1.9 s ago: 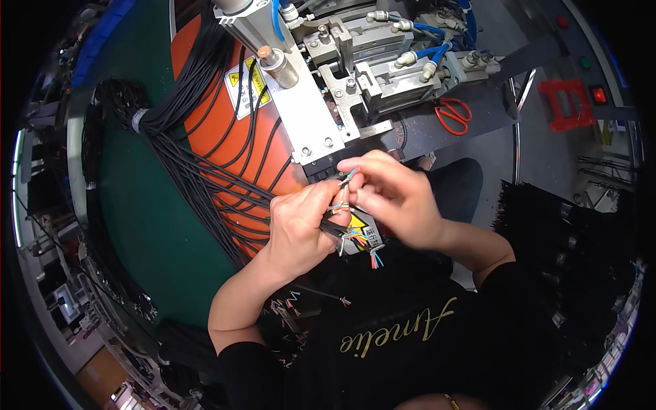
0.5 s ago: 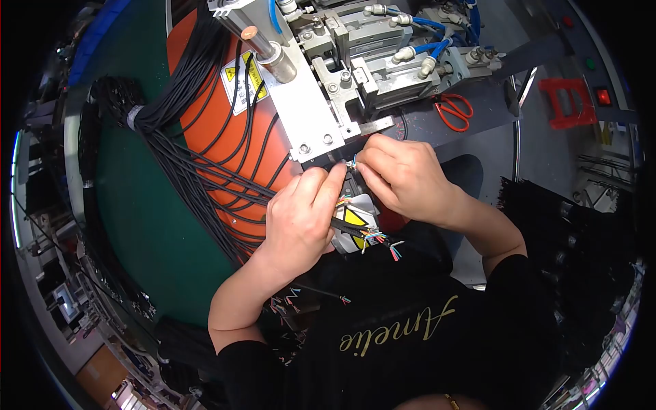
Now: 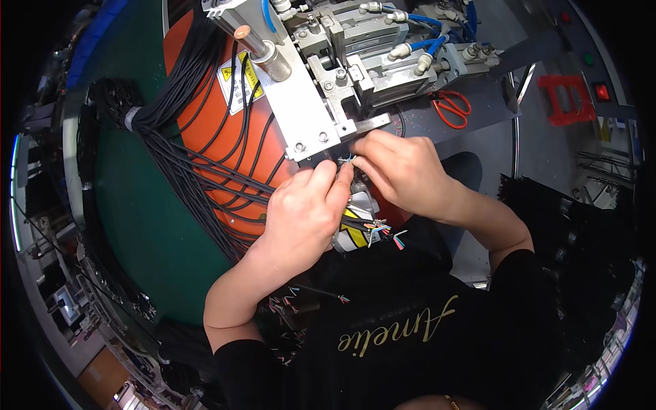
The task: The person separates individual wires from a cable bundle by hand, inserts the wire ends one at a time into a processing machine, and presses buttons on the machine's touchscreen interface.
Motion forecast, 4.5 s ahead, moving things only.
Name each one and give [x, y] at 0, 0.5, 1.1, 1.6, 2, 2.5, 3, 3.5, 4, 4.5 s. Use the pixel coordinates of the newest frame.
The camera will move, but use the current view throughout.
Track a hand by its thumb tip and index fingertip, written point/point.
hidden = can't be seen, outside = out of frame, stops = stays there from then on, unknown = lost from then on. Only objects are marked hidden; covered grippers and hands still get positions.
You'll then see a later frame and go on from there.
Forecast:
black cable with colored wire ends: hidden hidden hidden [313, 211] [337, 186] [354, 184] [335, 184] [342, 179] [332, 181] [342, 181]
black cable with colored wire ends: hidden hidden hidden hidden [327, 216] [348, 209] [333, 212] [336, 211] [331, 213] [337, 214]
black cable with colored wire ends: [355, 224] [351, 222] [349, 221] [322, 244] [323, 260] [343, 243] [331, 237] [334, 236] [328, 235] [336, 235]
left hand: [334, 201]/[348, 167] [334, 193]/[347, 166] [323, 197]/[339, 172] [311, 199]/[299, 166] [332, 205]/[323, 196] [348, 204]/[351, 182] [342, 200]/[335, 196] [350, 204]/[339, 196] [344, 201]/[331, 206] [351, 204]/[337, 204]
right hand: [360, 166]/[365, 161] [361, 168]/[361, 156] [359, 161]/[362, 157] [338, 206]/[327, 178] [354, 187]/[339, 179] [360, 169]/[350, 164] [348, 193]/[333, 168] [358, 178]/[340, 172] [344, 194]/[342, 175] [357, 178]/[343, 173]

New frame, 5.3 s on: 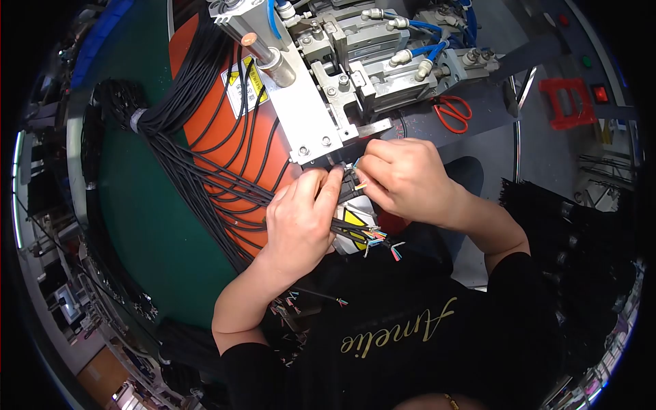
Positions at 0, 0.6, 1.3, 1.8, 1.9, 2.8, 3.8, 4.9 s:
black cable with colored wire ends: [348, 235] [350, 231] [355, 233] [355, 232] [354, 232] [328, 255] [349, 235] [332, 233]
left hand: [331, 204]/[338, 170] [328, 212]/[342, 167] [336, 205]/[349, 173] [333, 206]/[348, 171] [333, 208]/[347, 173] [333, 205]/[328, 192] [347, 192]/[339, 196] [347, 202]/[341, 204]
right hand: [363, 176]/[371, 174] [363, 170]/[364, 166] [362, 175]/[367, 171] [362, 170]/[359, 162] [362, 169]/[359, 161] [352, 182]/[342, 170] [360, 188]/[344, 166] [358, 184]/[348, 181]

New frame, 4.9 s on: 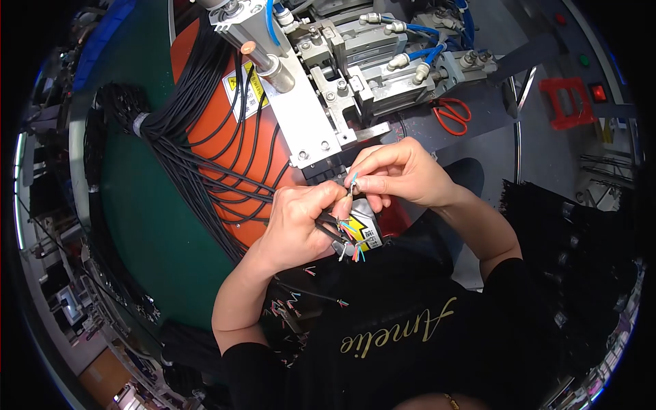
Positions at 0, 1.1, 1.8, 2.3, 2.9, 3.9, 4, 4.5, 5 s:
black cable with colored wire ends: [350, 189] [353, 192] [347, 171] [346, 169] hidden hidden hidden hidden hidden
black cable with colored wire ends: hidden hidden hidden hidden hidden [343, 191] [337, 194] [345, 191] [345, 176]
black cable with colored wire ends: [332, 235] [349, 243] [350, 237] [354, 230] [324, 209] [346, 245] [339, 241] [349, 240] [352, 236]
left hand: [346, 204]/[340, 206] [351, 214]/[343, 213] [331, 210]/[344, 171] [336, 205]/[347, 171] [300, 194]/[294, 180] [343, 205]/[340, 200] [341, 203]/[333, 209] [346, 203]/[337, 205] [330, 207]/[343, 176]
right hand: [357, 187]/[347, 183] [363, 190]/[363, 187] [362, 175]/[366, 172] [358, 175]/[365, 167] [360, 210]/[348, 191] [344, 201]/[339, 186] [346, 193]/[338, 177] [356, 186]/[341, 184] [363, 179]/[369, 174]

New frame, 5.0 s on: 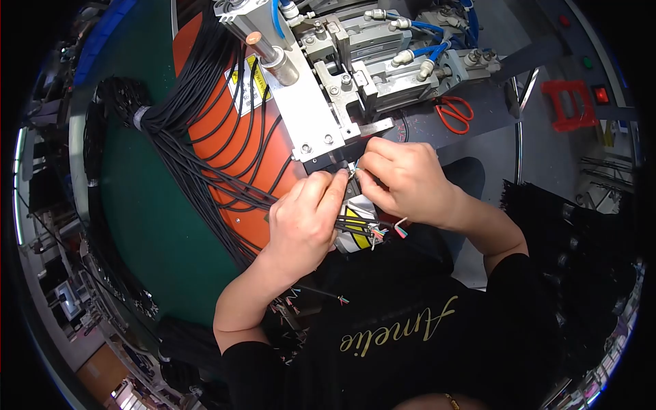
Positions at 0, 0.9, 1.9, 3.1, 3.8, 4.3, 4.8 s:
black cable with colored wire ends: [371, 221] [373, 205] [353, 184] [342, 181] [347, 182] [352, 179] [348, 167]
black cable with colored wire ends: hidden hidden hidden hidden [336, 210] [354, 214] [353, 203]
black cable with colored wire ends: [353, 231] [358, 220] [326, 243] [329, 231] [334, 225] [354, 230] [354, 224]
left hand: [331, 201]/[345, 170] [338, 196]/[352, 165] [342, 205]/[341, 193] [343, 191]/[339, 191] [346, 192]/[342, 195] [343, 202]/[346, 185] [329, 203]/[345, 165]
right hand: [365, 174]/[370, 169] [365, 167]/[372, 165] [366, 175]/[354, 164] [361, 179]/[340, 173] [356, 177]/[350, 179] [364, 177]/[366, 171] [363, 167]/[368, 166]

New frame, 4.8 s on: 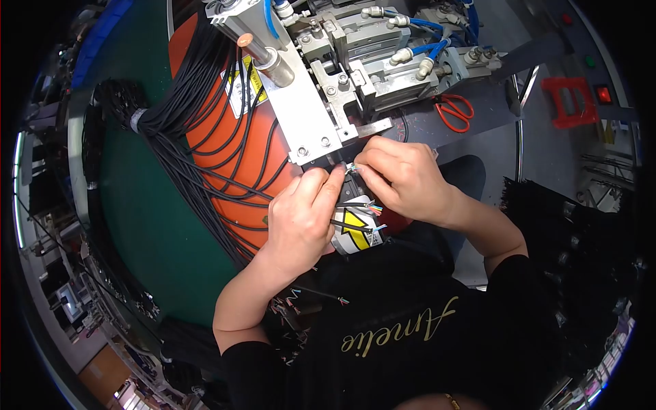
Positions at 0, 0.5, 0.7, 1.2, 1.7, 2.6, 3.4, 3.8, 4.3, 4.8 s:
black cable with colored wire ends: [351, 205] [363, 210] [360, 210] [358, 210] [361, 207] [360, 206] [343, 179] [356, 177] [341, 188] [340, 180]
black cable with colored wire ends: [352, 227] [361, 228] [359, 226] [357, 229] [359, 226] [358, 223] [332, 217] [359, 226] [337, 234] [322, 224]
left hand: [327, 204]/[343, 166] [338, 203]/[355, 167] [335, 204]/[354, 170] [336, 204]/[350, 170] [337, 204]/[353, 168] [331, 200]/[347, 173] [338, 193]/[336, 182] [351, 197]/[355, 184] [341, 196]/[339, 197] [343, 193]/[339, 200]
right hand: [361, 168]/[366, 167] [363, 166]/[367, 164] [365, 165]/[361, 159] [363, 164]/[364, 153] [365, 166]/[365, 157] [367, 160]/[369, 159] [358, 174]/[347, 162] [366, 172]/[353, 168] [362, 196]/[349, 168] [355, 179]/[343, 175]

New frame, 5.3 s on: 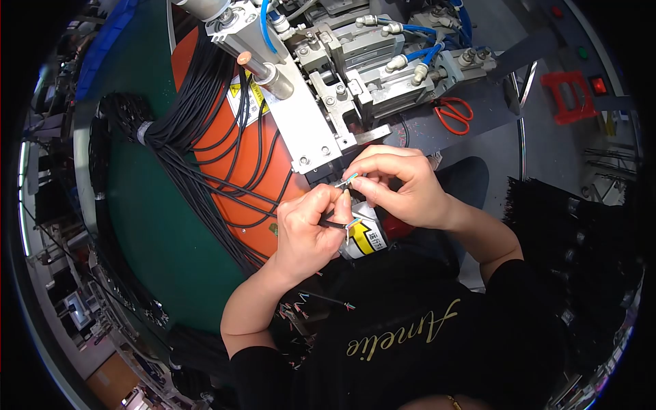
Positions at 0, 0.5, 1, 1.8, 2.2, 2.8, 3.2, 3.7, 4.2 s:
black cable with colored wire ends: [342, 184] [348, 191] [346, 175] [347, 173] [347, 171] hidden hidden hidden hidden
black cable with colored wire ends: [334, 224] [341, 226] [356, 228] [363, 230] [365, 223] [321, 214] [350, 192] [339, 191] [347, 190]
left hand: [346, 195]/[339, 206] [351, 201]/[344, 206] [332, 204]/[345, 178] [343, 207]/[351, 180] [342, 206]/[352, 175] [298, 189]/[292, 179] [343, 200]/[343, 192] [341, 197]/[334, 202] [343, 199]/[338, 191]
right hand: [356, 184]/[350, 176] [359, 188]/[356, 182] [366, 177]/[367, 171] [368, 182]/[376, 179] [365, 171]/[364, 167] [364, 231]/[349, 211] [361, 185]/[348, 181] [360, 195]/[346, 175] [359, 185]/[355, 180]

